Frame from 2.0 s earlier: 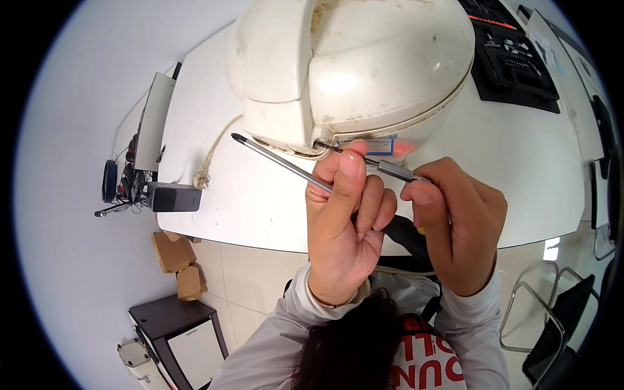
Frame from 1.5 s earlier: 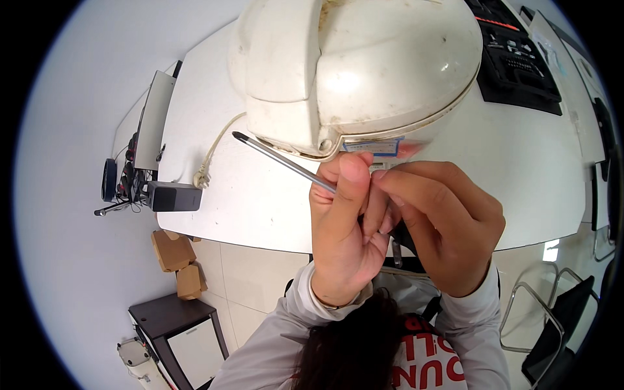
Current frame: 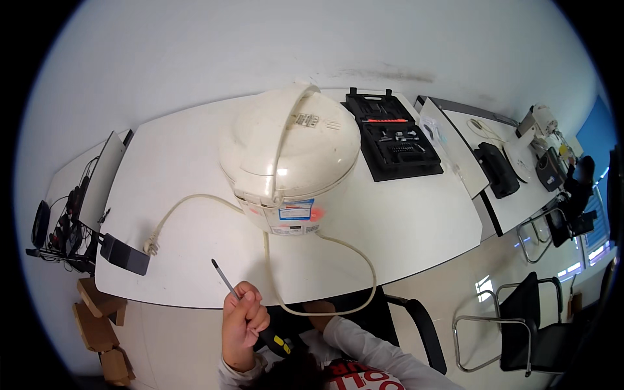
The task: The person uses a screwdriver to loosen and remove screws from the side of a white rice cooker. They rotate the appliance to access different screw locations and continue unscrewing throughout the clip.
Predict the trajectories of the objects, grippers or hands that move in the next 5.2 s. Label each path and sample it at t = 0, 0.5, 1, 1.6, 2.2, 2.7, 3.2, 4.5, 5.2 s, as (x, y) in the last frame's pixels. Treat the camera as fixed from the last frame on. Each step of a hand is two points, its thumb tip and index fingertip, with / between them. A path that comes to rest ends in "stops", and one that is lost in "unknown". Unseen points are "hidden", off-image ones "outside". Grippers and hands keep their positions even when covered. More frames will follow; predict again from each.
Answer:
long screwdriver with black and yellow handle: (248, 311) (246, 310) (246, 311) (317, 266) (335, 252) (354, 250) stops
small metal bit driver: hidden (447, 237) (392, 153) hidden hidden hidden hidden hidden hidden
left hand: (247, 291)/(253, 298) (227, 284)/(240, 290) (227, 290)/(240, 295) (297, 250)/(328, 263) (309, 229)/(342, 242) (322, 237)/(356, 239) (330, 244)/(357, 232) (386, 271)/(376, 233) (374, 261)/(373, 223)
right hand: (309, 308)/(310, 306) (447, 243)/(449, 242) (388, 154)/(392, 155) (378, 313)/(356, 305) (396, 302)/(385, 286) (413, 311)/(433, 272) (399, 297)/(421, 282) (433, 282)/(431, 255) (415, 307)/(425, 302)

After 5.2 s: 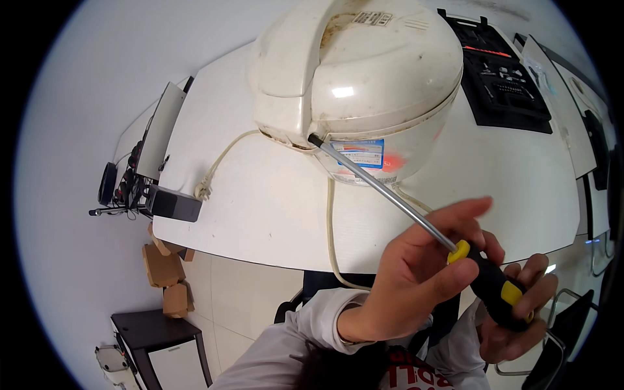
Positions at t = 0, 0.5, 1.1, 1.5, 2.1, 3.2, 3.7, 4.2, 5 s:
long screwdriver with black and yellow handle: (435, 233) (411, 227) (403, 224) (403, 221) (413, 215) (421, 213) (412, 213) (402, 212) (436, 222)
left hand: (465, 268)/(475, 195) (401, 253)/(401, 207) (309, 151)/(287, 114) stops
right hand: (489, 339)/(503, 339) (451, 299)/(467, 250) (433, 297)/(443, 249) (440, 293)/(447, 247) (457, 291)/(463, 241) (468, 288)/(473, 234) (455, 280)/(460, 232) (443, 279)/(446, 232) (483, 296)/(511, 250)

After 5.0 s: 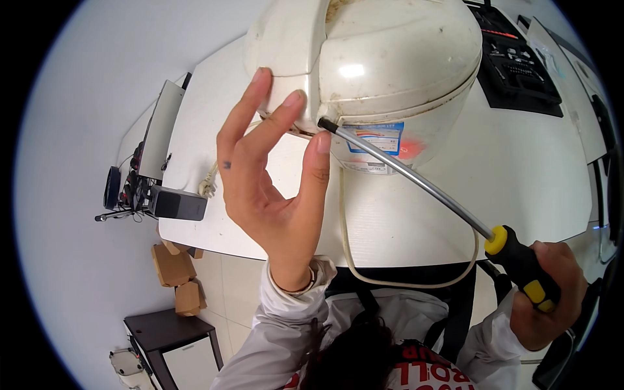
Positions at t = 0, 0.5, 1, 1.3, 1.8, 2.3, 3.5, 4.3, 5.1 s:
long screwdriver with black and yellow handle: (463, 213) (445, 213) (419, 220) (407, 219) (432, 214) (476, 207) (551, 65) (463, 202) (466, 206)
left hand: (324, 132)/(294, 98) (329, 131)/(283, 94) (330, 133)/(282, 100) (331, 133)/(283, 100) (320, 134)/(285, 98) (333, 121)/(258, 84) (336, 110)/(269, 80) (329, 130)/(277, 98) (324, 136)/(298, 113)
right hand: (510, 292)/(541, 244) (501, 287)/(508, 247) (469, 295)/(478, 257) (446, 294)/(452, 257) (460, 296)/(468, 260) (473, 291)/(479, 254) (502, 117)/(495, 77) (481, 253)/(495, 211) (484, 264)/(499, 211)

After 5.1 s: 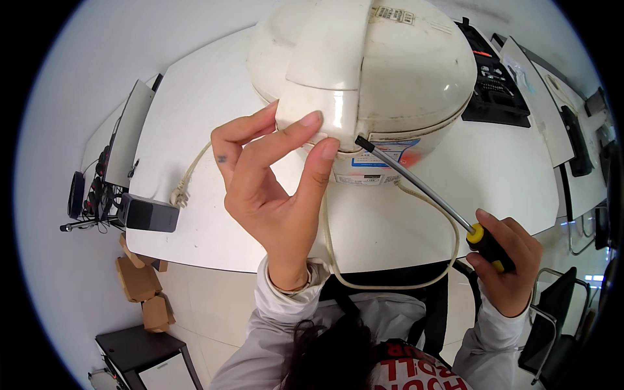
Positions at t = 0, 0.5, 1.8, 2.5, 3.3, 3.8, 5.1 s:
white rice cooker: (363, 88) (363, 88) (363, 88) (363, 88) (363, 88) (389, 72) (425, 71)
long screwdriver with black and yellow handle: (449, 209) (434, 218) (458, 219) (431, 224) (501, 99) (513, 82) (481, 175)
left hand: (325, 145)/(306, 121) (335, 144)/(306, 119) (334, 143)/(305, 119) (320, 141)/(298, 116) (219, 77)/(229, 54) (320, 10)/outside (509, 77)/(503, 13)
right hand: (467, 259)/(481, 212) (449, 268)/(462, 224) (479, 271)/(494, 214) (446, 273)/(459, 225) (487, 135)/(482, 101) (506, 110)/(487, 71) (474, 184)/(461, 161)

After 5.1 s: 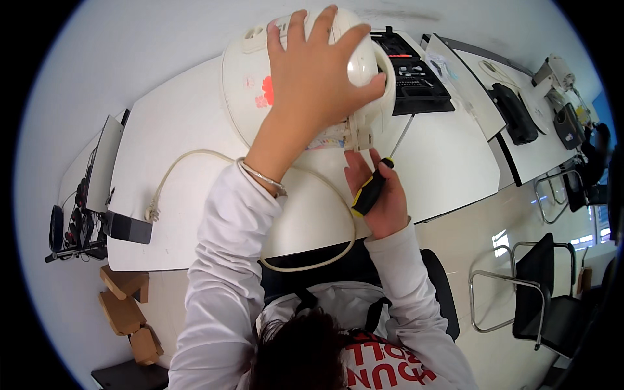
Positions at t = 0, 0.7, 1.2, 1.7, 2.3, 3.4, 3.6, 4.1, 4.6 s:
white rice cooker: (307, 86) (301, 101) (300, 99) (301, 100) (301, 104) stops
long screwdriver with black and yellow handle: (390, 157) (377, 174) (381, 180) (399, 204) (393, 226) (383, 231) (378, 230) (389, 233) (379, 231)
left hand: (377, 69)/(365, 20) (375, 117)/(383, 76) (372, 120)/(383, 77) (345, 131)/(355, 76) (348, 137)/(358, 81) (348, 142)/(360, 86) unknown
right hand: (383, 166)/(371, 150) (373, 181)/(357, 168) (375, 191)/(358, 171) (390, 233)/(402, 202) (387, 274)/(391, 242) (385, 275)/(389, 241) (384, 276)/(387, 240) (389, 277)/(394, 241) (382, 277)/(384, 239)

